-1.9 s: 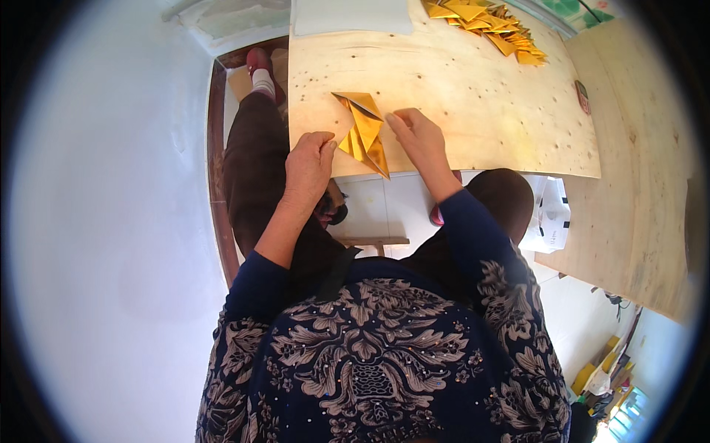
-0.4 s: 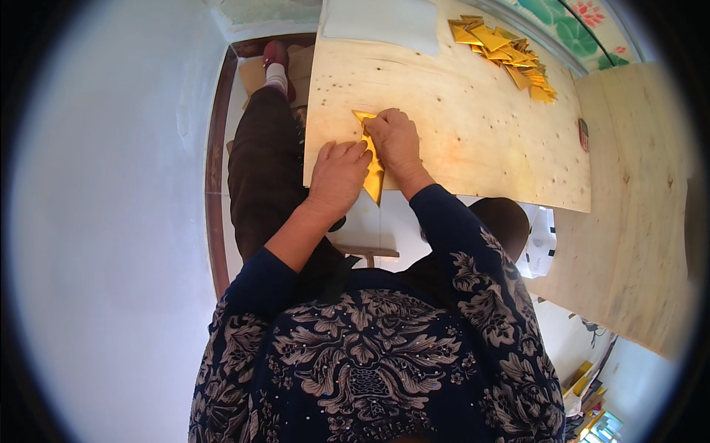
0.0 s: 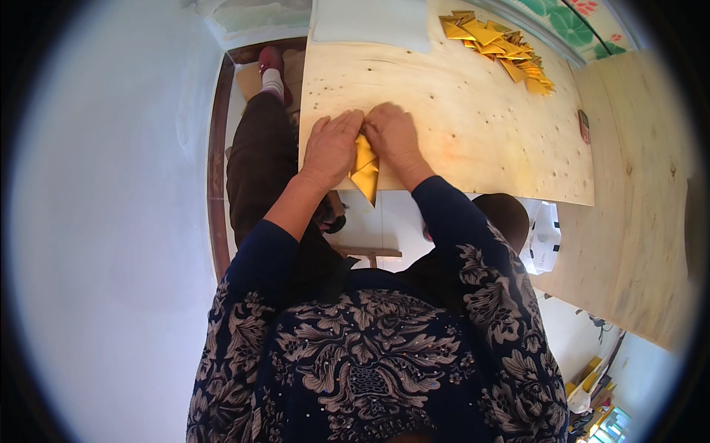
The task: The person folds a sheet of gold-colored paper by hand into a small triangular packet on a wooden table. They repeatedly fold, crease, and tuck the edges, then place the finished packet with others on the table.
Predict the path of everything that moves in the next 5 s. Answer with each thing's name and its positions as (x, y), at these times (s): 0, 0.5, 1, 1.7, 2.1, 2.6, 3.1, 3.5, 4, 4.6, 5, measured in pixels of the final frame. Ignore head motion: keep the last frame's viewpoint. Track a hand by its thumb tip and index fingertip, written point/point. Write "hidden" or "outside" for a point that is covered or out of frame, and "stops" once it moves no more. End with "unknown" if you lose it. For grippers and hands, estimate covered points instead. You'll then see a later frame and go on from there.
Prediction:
folded gold paper packet: (364, 161) (371, 153) (417, 232) (415, 224) (412, 234) (423, 255) (423, 247) (438, 234) (431, 242) (444, 232) (449, 233)
left hand: (351, 136)/(358, 113) (372, 155)/(356, 129) (412, 233)/(393, 224) (424, 222)/(398, 223) (422, 236)/(395, 232) (431, 256)/(401, 246) (441, 233)/(425, 228) (456, 207)/(459, 195) (435, 198)/(433, 187) (459, 216)/(441, 196) (462, 222)/(446, 204)
right hand: (366, 126)/(367, 116) (380, 145)/(388, 146) (438, 219)/(426, 215) (476, 399)/(470, 372) (481, 273)/(485, 247) (441, 241)/(438, 237) (467, 235)/(459, 213) (471, 221)/(450, 209) (459, 243)/(446, 235) (457, 237)/(455, 228) (459, 243)/(459, 232)

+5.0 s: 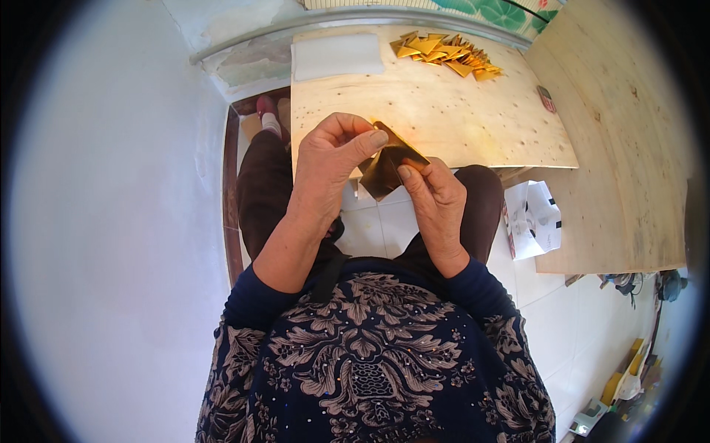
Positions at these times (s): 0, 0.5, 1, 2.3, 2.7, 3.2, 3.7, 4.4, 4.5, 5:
folded gold paper packet: (389, 161) (390, 162) (380, 175) (381, 164) (379, 160) (374, 141) (428, 129) (437, 127) (427, 113) (404, 121)
left hand: (381, 134)/(370, 130) (378, 129)/(373, 127) (376, 126)/(355, 117) (370, 106)/(371, 112) (374, 118)/(373, 118) (362, 90)/(362, 91) (371, 132)/(368, 118) (402, 127)/(403, 107) (393, 114)/(392, 101) (356, 133)/(335, 110)
right hand: (401, 168)/(403, 165) (401, 171)/(403, 164) (396, 177)/(396, 183) (385, 148)/(382, 146) (388, 138)/(398, 114) (383, 139)/(376, 135) (437, 121)/(398, 108) (432, 145)/(399, 139) (422, 149)/(403, 134) (399, 128)/(402, 109)

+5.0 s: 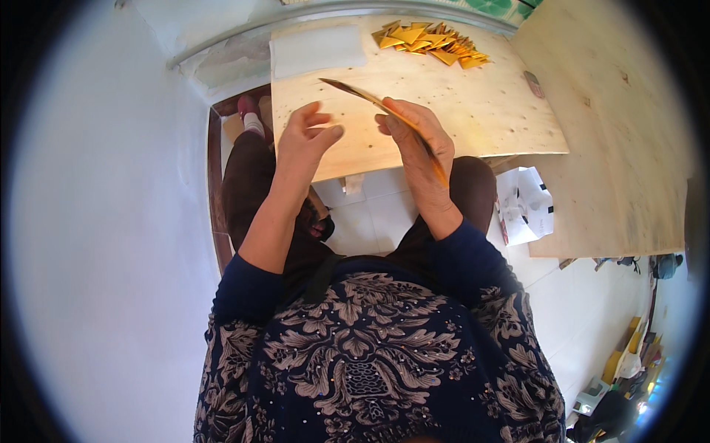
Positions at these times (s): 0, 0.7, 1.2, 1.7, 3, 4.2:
folded gold paper packet: (393, 114) (328, 143) stops
left hand: (342, 129)/(318, 106) (320, 160)/(323, 155) (319, 164)/(321, 160) (325, 160)/(322, 152) (319, 153)/(311, 143) (355, 187)/(334, 157)
right hand: (388, 122)/(390, 101) (340, 150)/(332, 141) (340, 164)/(334, 155) (337, 155)/(339, 146) (337, 146)/(345, 146) (338, 152)/(348, 144)

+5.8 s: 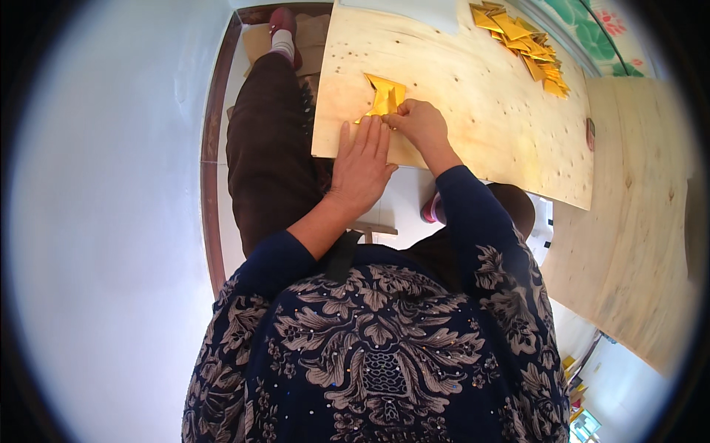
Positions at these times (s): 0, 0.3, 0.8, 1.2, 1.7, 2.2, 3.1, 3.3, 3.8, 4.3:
folded gold paper packet: (383, 101) (383, 101) (384, 102) (383, 101) (381, 102) (382, 101) (448, 104) (471, 126) (472, 143) (479, 129)
left hand: (392, 166)/(384, 127) (390, 168)/(380, 127) (387, 159)/(379, 123) (391, 157)/(388, 123) (392, 164)/(390, 127) (387, 166)/(391, 128) (421, 131)/(410, 120) (449, 136)/(445, 132) (455, 142)/(442, 131) (462, 128)/(449, 119)
right hand: (385, 118)/(399, 121) (384, 120)/(399, 122) (386, 116)/(396, 117) (390, 115)/(397, 117) (390, 111)/(401, 118) (386, 92)/(403, 87) (450, 122)/(464, 95) (486, 117)/(482, 99) (500, 139)/(491, 111) (505, 137)/(505, 109)

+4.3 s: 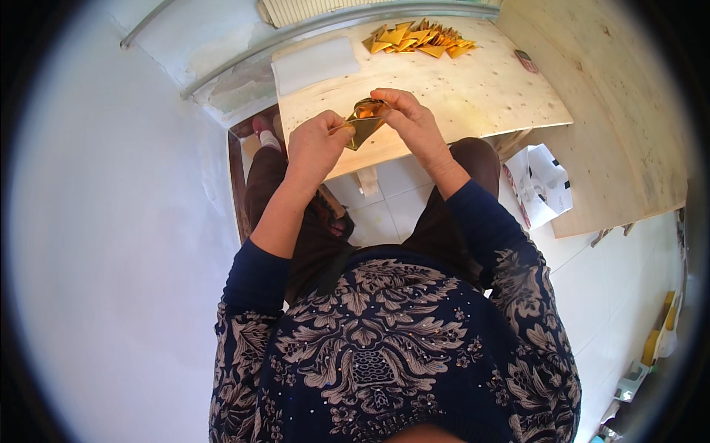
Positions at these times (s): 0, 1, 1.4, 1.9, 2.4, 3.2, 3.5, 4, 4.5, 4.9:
folded gold paper packet: (364, 123) (340, 135) (349, 138) (357, 141) (365, 147) (378, 146) (357, 127) (357, 143) (355, 139) (380, 104)
left hand: (350, 131)/(343, 132) (342, 119)/(344, 109) (341, 124)/(347, 110) (347, 137)/(346, 132) (342, 126)/(344, 127) (346, 137)/(349, 124) (332, 126)/(331, 125) (321, 122)/(325, 122) (329, 119)/(336, 122) (379, 102)/(377, 107)
right hand: (383, 113)/(372, 95) (352, 136)/(354, 143) (355, 126)/(357, 137) (355, 145)/(363, 140) (362, 135)/(366, 141) (371, 134)/(361, 150) (381, 123)/(370, 122) (379, 123)/(372, 127) (382, 105)/(372, 111) (411, 72)/(401, 78)

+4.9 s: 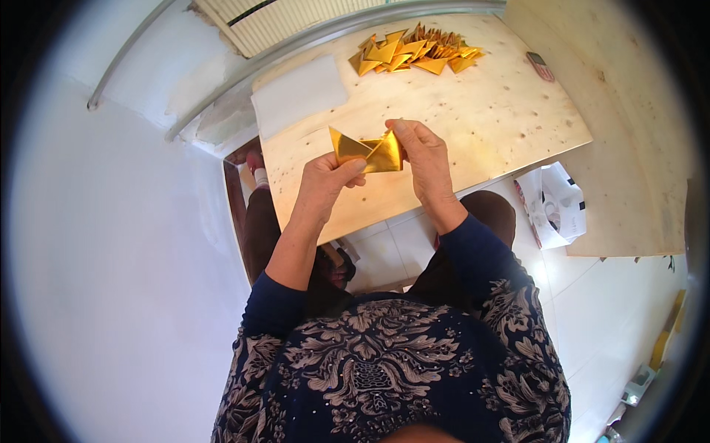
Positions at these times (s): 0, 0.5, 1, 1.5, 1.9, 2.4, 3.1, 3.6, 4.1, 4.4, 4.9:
folded gold paper packet: (367, 153) (412, 127) (365, 100) (360, 57) stops
gold paper sheet with white back: (300, 96) (300, 96) (300, 96) (300, 96) (300, 96) (300, 96) (297, 97) (298, 97) (277, 84) (246, 110) (315, 180)
left hand: (363, 160)/(362, 162) (403, 132)/(400, 136) (354, 101)/(353, 101) (338, 69)/(333, 65) (402, 138)/(399, 116) (339, 109)/(324, 102) (338, 104)/(327, 99) (321, 100)/(317, 103) (256, 101)/(261, 101) (212, 130)/(221, 119) (371, 187)/(368, 187)
right hand: (397, 123)/(387, 128) (416, 127)/(412, 129) (443, 121)/(431, 125) (425, 119)/(417, 123) (426, 120)/(419, 123) (413, 124)/(407, 128) (414, 125)/(407, 128) (412, 126)/(405, 129) (406, 126)/(402, 130) (400, 152)/(397, 155) (407, 165)/(399, 172)

